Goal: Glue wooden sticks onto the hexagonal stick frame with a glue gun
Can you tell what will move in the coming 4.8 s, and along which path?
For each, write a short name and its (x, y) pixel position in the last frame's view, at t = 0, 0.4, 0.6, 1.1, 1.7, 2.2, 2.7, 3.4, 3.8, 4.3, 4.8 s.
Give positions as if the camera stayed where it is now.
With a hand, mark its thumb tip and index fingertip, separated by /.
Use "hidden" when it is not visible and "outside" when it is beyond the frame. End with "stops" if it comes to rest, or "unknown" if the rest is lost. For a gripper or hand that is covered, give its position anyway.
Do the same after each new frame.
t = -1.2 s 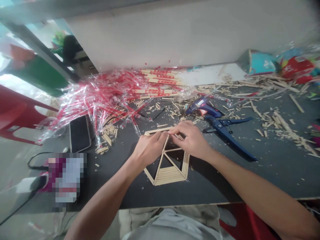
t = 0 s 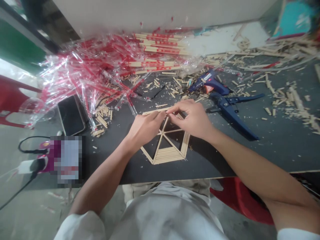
wooden stick: (166, 112) (177, 102) (178, 98) (177, 98) (166, 89) (161, 91) (161, 92) (161, 92) (162, 97) (162, 98) (152, 101)
blue cutting pliers: (230, 110) (230, 110) (230, 110) (232, 112) (183, 111) (166, 107) (164, 112) (166, 113) (167, 114) (166, 115) hidden
left hand: (160, 117)/(161, 119) (162, 113)/(165, 114) (162, 112)/(165, 114) (161, 111)/(163, 114) (155, 106)/(160, 109) (153, 106)/(157, 110) (153, 107)/(156, 114) (154, 108)/(156, 116) (155, 109)/(157, 117) (155, 109)/(156, 117) (150, 104)/(151, 108)
right hand: (169, 114)/(167, 116) (209, 95)/(208, 90) (223, 115)/(223, 100) (232, 120)/(235, 101) (183, 120)/(183, 117) (170, 118)/(176, 120) (170, 121)/(169, 121) (168, 118)/(172, 121) (169, 119)/(176, 123) (168, 121)/(180, 128) unknown

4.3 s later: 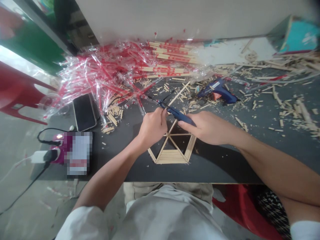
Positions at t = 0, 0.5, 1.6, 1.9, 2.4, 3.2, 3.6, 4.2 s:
wooden stick: (173, 101) (162, 103) hidden hidden hidden hidden (165, 107) (171, 112)
blue cutting pliers: (180, 116) hidden (202, 114) (203, 114) (212, 115) (207, 121) (226, 126) (228, 123)
left hand: (164, 111)/(164, 118) (160, 106)/(160, 109) (164, 116)/(162, 117) (164, 116)/(162, 117) (162, 116)/(160, 117) (165, 115)/(163, 117) (161, 114)/(167, 110) (169, 116)/(167, 119)

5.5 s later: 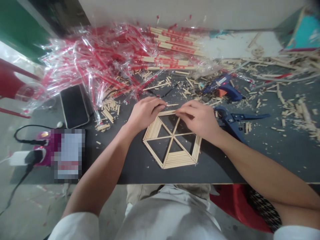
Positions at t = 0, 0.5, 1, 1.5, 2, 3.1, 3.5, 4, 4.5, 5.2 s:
wooden stick: (168, 112) (172, 112) (173, 111) (174, 111) (171, 111) (159, 95) stops
blue hot glue gun: (223, 86) (223, 86) (223, 86) (223, 86) (223, 86) (228, 77) (206, 90) (202, 89) (204, 88) (211, 85)
left hand: (162, 105)/(165, 106) (169, 109)/(169, 110) (169, 113)/(166, 116) (170, 112)/(167, 116) (169, 113)/(170, 107) (164, 96)/(157, 98) (166, 96)/(156, 95) (167, 95)/(156, 95) (167, 95)/(155, 96) (168, 95)/(156, 98)
right hand: (177, 112)/(174, 114) (177, 112)/(175, 115) (179, 108)/(175, 110) (181, 108)/(177, 108) (182, 108)/(176, 110) (220, 92)/(233, 78) (198, 102)/(206, 96) (198, 101)/(202, 98) (198, 102)/(203, 100) (196, 100)/(207, 92)

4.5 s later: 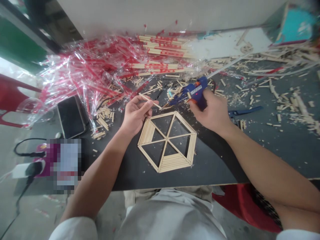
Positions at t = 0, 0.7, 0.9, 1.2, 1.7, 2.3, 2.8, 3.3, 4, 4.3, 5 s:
wooden stick: (150, 101) (151, 102) (156, 110) (157, 107) (160, 108) (160, 108) (161, 107) (167, 114) (166, 111) (167, 114) (172, 116)
blue hot glue gun: (194, 91) (200, 87) (202, 87) (201, 87) (201, 87) (201, 87) (201, 85) (201, 87) stops
left hand: (155, 101)/(146, 102) (156, 101)/(147, 104) (163, 111)/(158, 112) (156, 109)/(158, 108) (158, 111)/(161, 109) (157, 111)/(161, 109) (159, 110)/(160, 109) (171, 116)/(167, 116) (173, 115)/(166, 120) (171, 117)/(167, 123) (157, 109)/(157, 110)
right hand: (190, 104)/(195, 102) (187, 103)/(198, 93) (190, 101)/(199, 91) (191, 101)/(197, 92) (191, 100)/(197, 92) (192, 100)/(198, 91) (194, 98)/(200, 88) (182, 111)/(179, 109) (169, 123)/(167, 123) (171, 122)/(167, 126) (170, 120)/(169, 123)

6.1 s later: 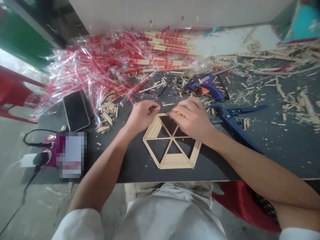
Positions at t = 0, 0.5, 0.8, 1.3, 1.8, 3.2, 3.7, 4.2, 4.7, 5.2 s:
wooden stick: (164, 115) (164, 114) (163, 115) (164, 115) (164, 115) (164, 115) (167, 114) (175, 114) stops
left hand: (158, 108)/(159, 110) (157, 107)/(158, 110) (157, 108)/(159, 110) (156, 108)/(158, 110) (156, 108)/(158, 110) (158, 106)/(160, 109) (163, 111)/(165, 111) (168, 117)/(170, 118) stops
right hand: (171, 114)/(167, 116) (174, 115)/(166, 116) (172, 115)/(167, 117) (171, 117)/(166, 118) (170, 117)/(163, 119) (169, 117)/(161, 117) (173, 113)/(166, 113) (185, 103)/(180, 102) (182, 109)/(179, 110) (182, 109)/(178, 110)

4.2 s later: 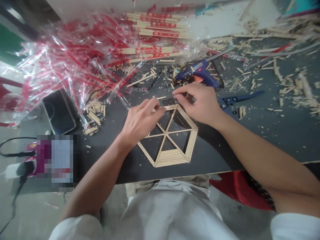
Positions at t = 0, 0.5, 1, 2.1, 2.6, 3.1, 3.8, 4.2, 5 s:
left hand: (159, 112)/(162, 113) (158, 112)/(163, 113) (158, 112)/(163, 111) (153, 104)/(156, 103) (153, 113)/(150, 109) (146, 105)/(147, 108) (139, 93)/(139, 100) (132, 93)/(139, 92) (150, 110)/(150, 107)
right hand: (177, 95)/(172, 95) (173, 103)/(171, 104) (174, 102)/(171, 103) (179, 96)/(174, 99) (182, 96)/(183, 102) (179, 98)/(181, 103) (176, 99)/(174, 102) (180, 95)/(172, 98) (176, 100)/(172, 102)

